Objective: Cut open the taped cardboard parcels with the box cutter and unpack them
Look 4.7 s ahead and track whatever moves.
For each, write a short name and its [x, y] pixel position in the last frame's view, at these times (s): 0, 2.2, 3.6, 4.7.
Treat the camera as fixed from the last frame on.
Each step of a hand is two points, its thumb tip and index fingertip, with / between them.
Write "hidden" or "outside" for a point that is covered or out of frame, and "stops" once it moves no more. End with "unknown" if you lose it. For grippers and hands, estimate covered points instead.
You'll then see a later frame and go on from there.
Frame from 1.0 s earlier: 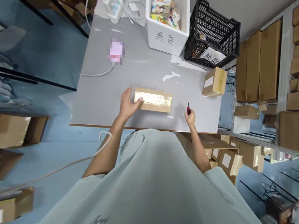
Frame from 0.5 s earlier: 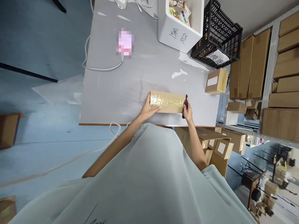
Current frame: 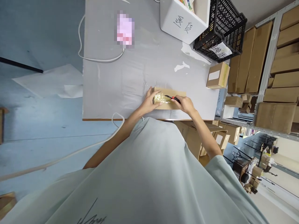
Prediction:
long taped cardboard box: [169, 99] [170, 100] [159, 98] [175, 101]
red and black box cutter: [175, 99] [190, 101] [183, 108] [187, 107]
left hand: [164, 104]/[159, 91] [164, 94]/[158, 92] [147, 90]/[141, 91] [169, 93]/[167, 92]
right hand: [173, 99]/[175, 101] [184, 102]/[184, 103] [184, 102]/[179, 104] [185, 105]/[183, 103]

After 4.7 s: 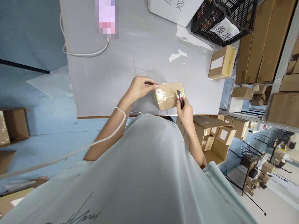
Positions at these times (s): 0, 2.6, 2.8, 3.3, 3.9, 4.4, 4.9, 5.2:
long taped cardboard box: [167, 96] [169, 97] [174, 98] [170, 95] [169, 95] [171, 96] [172, 96] [166, 97]
red and black box cutter: [181, 101] [169, 114] [185, 107] [186, 99] [186, 98] [186, 102] [187, 110] [192, 108]
left hand: [159, 86]/[157, 85] [155, 90]/[154, 89] [169, 93]/[168, 88] [180, 97]/[180, 91] [181, 99]/[182, 91] [184, 99]/[184, 91] [183, 100]/[184, 93] [175, 100]/[175, 89]
right hand: [178, 100]/[177, 98] [174, 118]/[170, 114] [186, 108]/[182, 103] [186, 99]/[182, 95] [185, 98]/[183, 95] [186, 102]/[184, 101] [187, 111]/[185, 109] [190, 104]/[186, 105]

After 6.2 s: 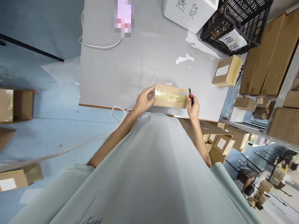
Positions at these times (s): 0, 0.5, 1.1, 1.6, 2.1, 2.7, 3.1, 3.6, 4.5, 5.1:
long taped cardboard box: [171, 97] [170, 97] [171, 97] [174, 98] [176, 98] [177, 100] [172, 100] [161, 94] [167, 98] [167, 98]
red and black box cutter: [192, 100] [160, 96] [167, 97] [189, 104] [204, 105] [203, 106] [198, 110] [190, 105] [157, 105] [149, 101]
left hand: [156, 96]/[157, 87] [157, 100]/[159, 90] [158, 100]/[159, 91] [162, 99]/[163, 91] [171, 95]/[166, 86] [172, 92]/[168, 83] [164, 89]/[161, 82] [144, 85]/[143, 80] [159, 89]/[159, 88] [157, 90]/[159, 90]
right hand: [188, 98]/[187, 96] [163, 97]/[165, 97] [164, 96]/[164, 97] [184, 101]/[181, 102] [193, 103]/[188, 104] [194, 106]/[190, 105] [189, 110]/[185, 107] [183, 101]/[182, 104] [160, 106]/[161, 102] [157, 106]/[159, 104]

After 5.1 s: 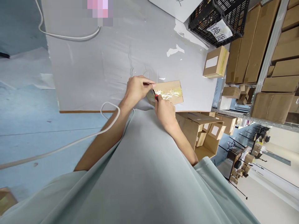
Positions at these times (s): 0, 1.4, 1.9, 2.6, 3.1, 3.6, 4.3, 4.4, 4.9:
long taped cardboard box: [166, 93] [165, 93] [164, 93] [166, 92] [155, 93] [144, 90] [170, 89] stops
red and black box cutter: [156, 97] [195, 100] [194, 96] [198, 101] [192, 95] stops
left hand: [154, 86]/[156, 85] [180, 95]/[180, 89] [180, 95]/[179, 89] [180, 94]/[178, 85] [156, 92]/[138, 80] [130, 88]/[118, 84] [154, 82]/[152, 83] [155, 85]/[153, 85] [162, 96]/[159, 85]
right hand: [158, 102]/[159, 100] [183, 101]/[180, 97] [182, 96]/[179, 94] [186, 102]/[183, 101] [187, 98]/[188, 95] unknown

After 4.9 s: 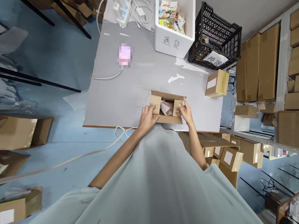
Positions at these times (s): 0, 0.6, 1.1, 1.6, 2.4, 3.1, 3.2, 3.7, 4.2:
long taped cardboard box: [167, 107] [171, 105] [172, 110] [175, 109] [175, 109] [176, 109] [170, 110] stops
flat orange packet with colorful picture: [165, 109] [165, 109] [165, 109] [165, 108] [164, 106] [172, 104] [173, 104] [164, 100] [161, 101]
translucent plastic wrapping: [166, 108] [166, 108] [166, 108] [167, 108] [168, 109] [174, 103] [175, 103] [170, 109] [170, 110]
left hand: [158, 115]/[156, 106] [156, 117]/[159, 113] [159, 113]/[154, 107] unknown
right hand: [179, 104]/[181, 98] [173, 103]/[178, 93] [185, 108]/[189, 102] [183, 109]/[189, 100] [182, 110]/[189, 101] [183, 108]/[188, 99] [180, 108]/[181, 99] [176, 108]/[172, 107] [182, 107]/[176, 108]

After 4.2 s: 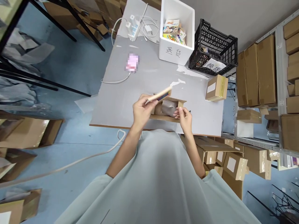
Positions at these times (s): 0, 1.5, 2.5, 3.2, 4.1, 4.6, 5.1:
flat orange packet with colorful picture: [159, 96] [176, 106] [176, 104] [173, 98] [180, 106] [174, 105] [175, 81]
translucent plastic wrapping: [170, 109] hidden hidden hidden [169, 102] stops
left hand: [158, 101]/[157, 99] [159, 102]/[157, 99] [169, 105]/[167, 103] [170, 107]/[171, 105] [178, 113]/[180, 112] [174, 107]/[171, 105] [174, 73]/[172, 74]
right hand: [180, 106]/[175, 108] [181, 108]/[176, 108] [182, 106]/[177, 105] [174, 108]/[173, 104] [177, 103]/[172, 103] [177, 110]/[176, 106] [181, 82]/[181, 77]

